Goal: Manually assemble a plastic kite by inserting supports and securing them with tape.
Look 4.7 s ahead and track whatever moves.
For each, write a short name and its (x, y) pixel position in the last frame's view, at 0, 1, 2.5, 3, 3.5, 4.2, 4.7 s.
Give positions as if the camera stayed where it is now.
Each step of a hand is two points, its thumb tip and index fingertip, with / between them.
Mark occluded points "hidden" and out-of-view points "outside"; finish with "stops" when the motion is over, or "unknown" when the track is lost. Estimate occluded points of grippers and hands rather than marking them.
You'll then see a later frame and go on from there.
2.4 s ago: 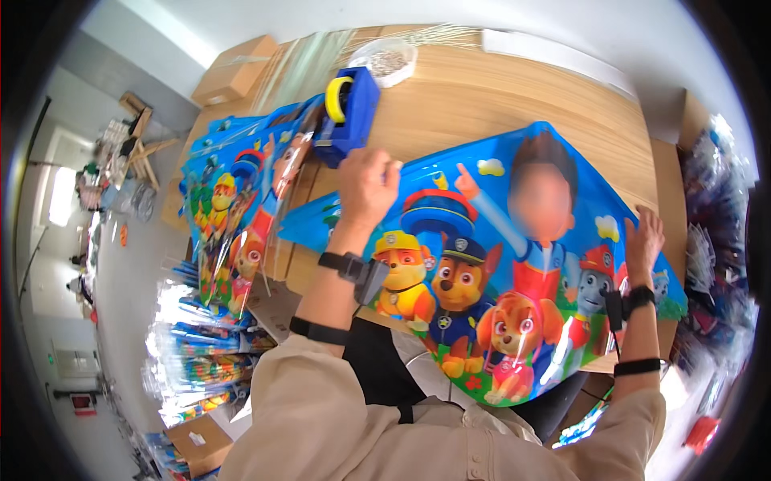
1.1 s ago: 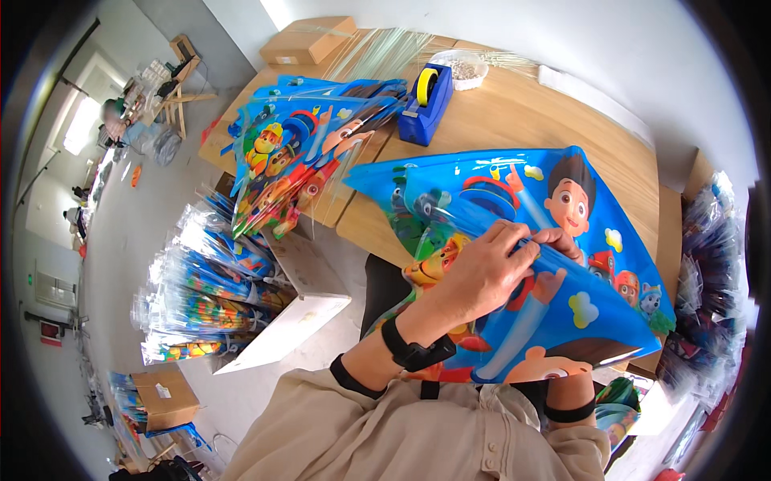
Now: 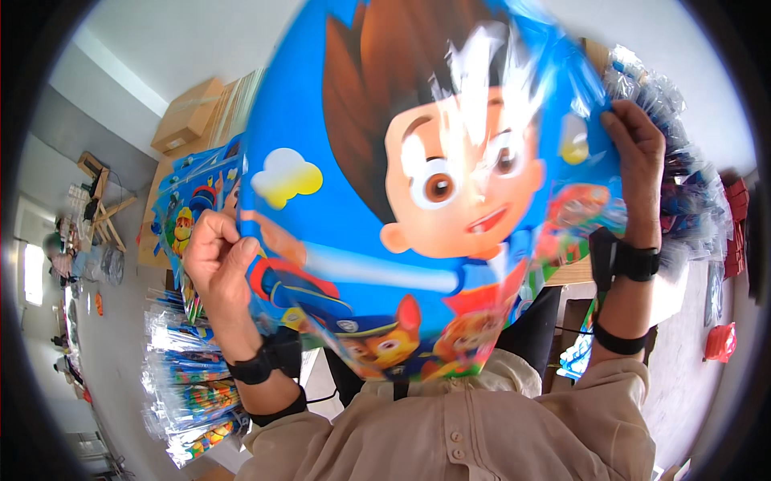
blue cartoon kite: hidden hidden (419, 229) (419, 252) (457, 215) (449, 221) (455, 217)
left hand: (252, 236)/(237, 231) (285, 164)/(282, 165) (341, 251)/(340, 238) (243, 218)/(243, 215) (363, 153)/(357, 149) (492, 221)/(489, 181) (487, 218)/(487, 182)
right hand: (604, 116)/(599, 114) (552, 155)/(557, 146) (494, 148)/(481, 132) (595, 163)/(594, 151) (543, 162)/(549, 158) (542, 166)/(545, 153) (602, 217)/(600, 191)

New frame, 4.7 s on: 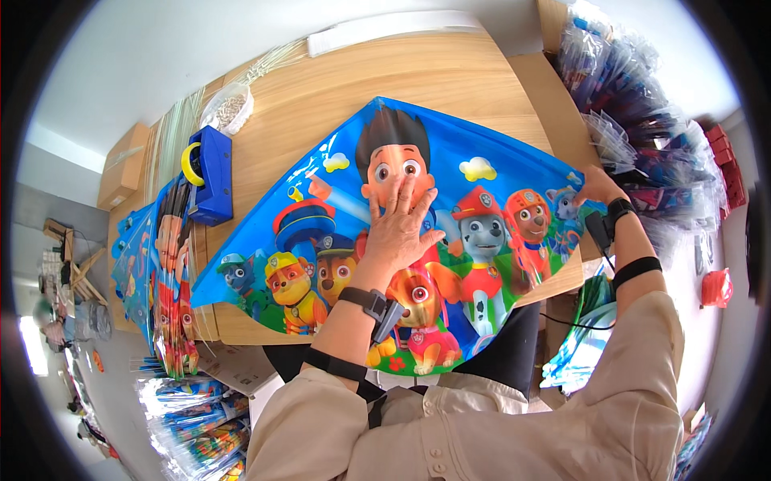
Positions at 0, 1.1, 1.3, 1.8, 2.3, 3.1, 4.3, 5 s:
blue cartoon kite: (404, 234) (376, 250) (374, 250) (375, 245) (378, 242) (467, 282) (424, 257) (632, 331)
left hand: (439, 234)/(433, 192) (403, 207)/(407, 175) (354, 198)/(354, 165) (240, 262)/(225, 238) (235, 270)/(224, 253) (462, 297)/(460, 277) (364, 287)/(338, 268) (556, 308)/(563, 290)
right hand: (577, 204)/(572, 172) (394, 328)/(393, 278) (391, 328)/(390, 277) (384, 326)/(387, 275) (380, 323)/(386, 274) (414, 328)/(406, 312) (475, 258)/(494, 229) (604, 387)/(627, 363)

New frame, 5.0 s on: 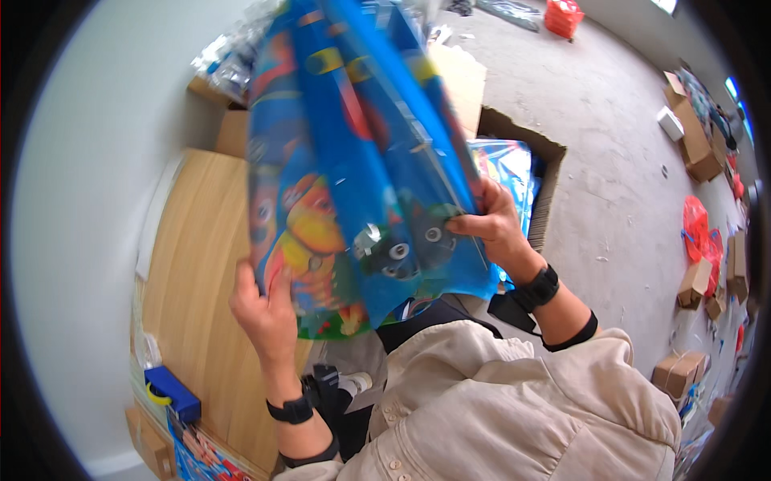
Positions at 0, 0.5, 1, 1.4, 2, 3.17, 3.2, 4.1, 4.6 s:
blue cartoon kite: (361, 186) (469, 188) (457, 187) (421, 203) stops
blue cartoon kite: hidden hidden hidden hidden outside (242, 355) (231, 365) (268, 332) (242, 356)
left hand: (279, 268)/(266, 257) (405, 162)/(415, 135) (338, 280)/(333, 261) (270, 412)/(268, 413) outside (230, 420)/(221, 414) (211, 429)/(210, 427) (211, 377)/(206, 379) (218, 470)/(219, 475)
right hand: (448, 229)/(441, 188) (464, 233)/(466, 223) (473, 208)/(470, 208) (448, 244)/(442, 248) (326, 338)/(327, 339) (224, 291)/(212, 284) (220, 265)/(213, 262) (274, 193)/(271, 183) (278, 219)/(273, 212)

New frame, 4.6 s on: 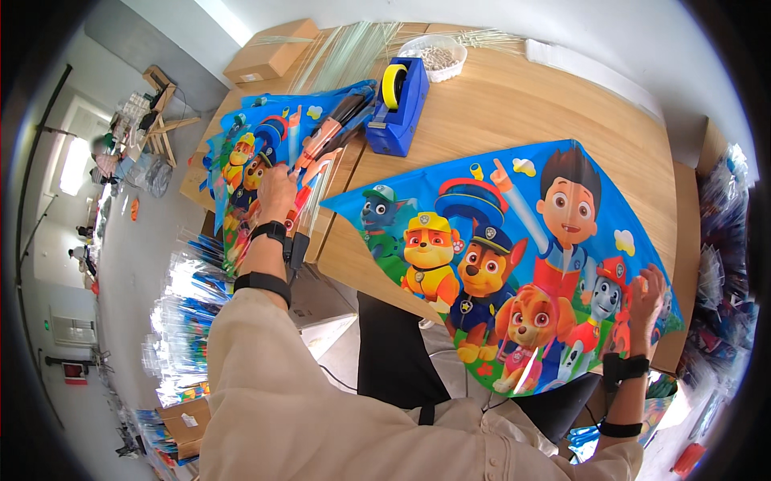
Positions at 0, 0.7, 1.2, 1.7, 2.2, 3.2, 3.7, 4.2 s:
blue cartoon kite: (271, 162) (266, 169) (259, 171) (451, 285) (501, 326) (620, 365) (600, 378) (585, 385)
left hand: (295, 169)/(285, 169) (296, 174)/(291, 179) (289, 175)/(286, 172) (474, 360)/(470, 354) (506, 260)/(521, 237) (575, 304)/(583, 272) (557, 321)/(560, 294) (545, 311)/(547, 291)
right hand: (639, 280)/(644, 272) (558, 308)/(559, 301) (540, 309)/(541, 300) (518, 318)/(522, 312) (514, 297)/(512, 285) (699, 311)/(695, 291) (595, 291)/(595, 284) (594, 270)/(589, 276)

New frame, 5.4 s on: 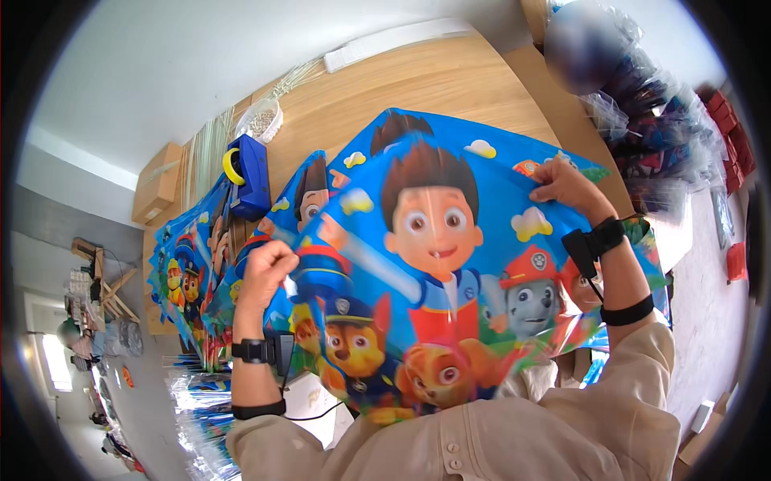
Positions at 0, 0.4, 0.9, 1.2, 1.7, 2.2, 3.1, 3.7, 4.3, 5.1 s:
blue cartoon kite: (434, 283) (422, 215) (394, 203) (398, 213) (398, 213) (398, 213) (398, 213) hidden hidden hidden
blue cartoon kite: (287, 222) (287, 222) (287, 222) (248, 266) (207, 291) (165, 328) (155, 357) (168, 379) (290, 319) (360, 300)
blue cartoon kite: hidden hidden hidden hidden hidden (310, 291) (438, 220) (400, 229) (390, 246) (390, 246)
left hand: (294, 259)/(292, 263) (291, 211)/(295, 206) (304, 211)/(307, 206) (286, 199)/(279, 193) (153, 246)/(154, 238) (142, 270)/(129, 215) (93, 384)/(73, 356) (124, 408)/(103, 376) (259, 248)/(248, 250) (284, 304)/(267, 289)
right hand: (531, 195)/(537, 193) (496, 131)/(499, 126) (404, 212)/(399, 171) (390, 227)/(389, 187) (389, 226)/(389, 186) (283, 254)/(257, 239) (370, 262)/(372, 261) (276, 239)/(273, 215) (304, 274)/(291, 282) (319, 312)/(293, 272)

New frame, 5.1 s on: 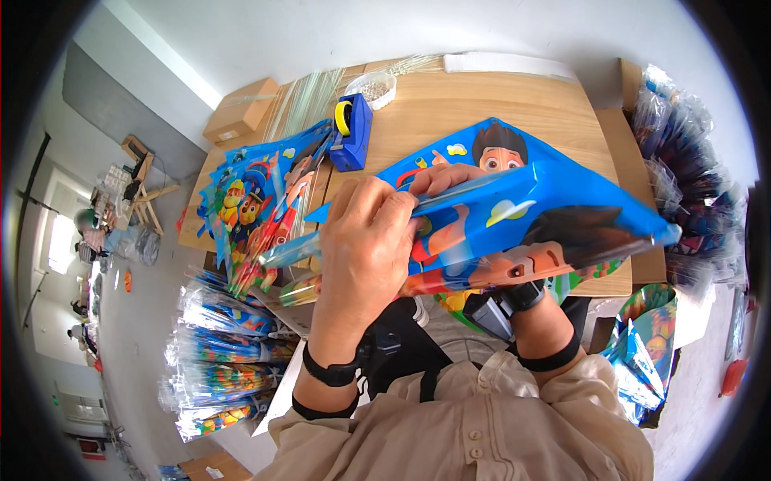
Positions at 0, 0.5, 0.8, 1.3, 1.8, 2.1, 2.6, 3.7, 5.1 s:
blue cartoon kite: (488, 234) (553, 244) (489, 276) (490, 227) (489, 232) (486, 224) stops
blue cartoon kite: hidden hidden hidden (269, 186) (269, 186) (269, 186) (257, 187) (483, 261) (476, 264)
left hand: (410, 224)/(409, 203) (464, 328)/(468, 310) (357, 213)/(350, 214) (398, 157)/(394, 154) (411, 167)/(407, 157) (314, 167)/(312, 170) (263, 190)/(262, 194) (457, 240)/(465, 221) (442, 243)/(447, 240)
right hand: (455, 232)/(434, 198) (627, 201)/(588, 129) (626, 196)/(628, 197) (587, 176)/(591, 176) (581, 177)/(586, 167) (512, 227)/(513, 197) unknown

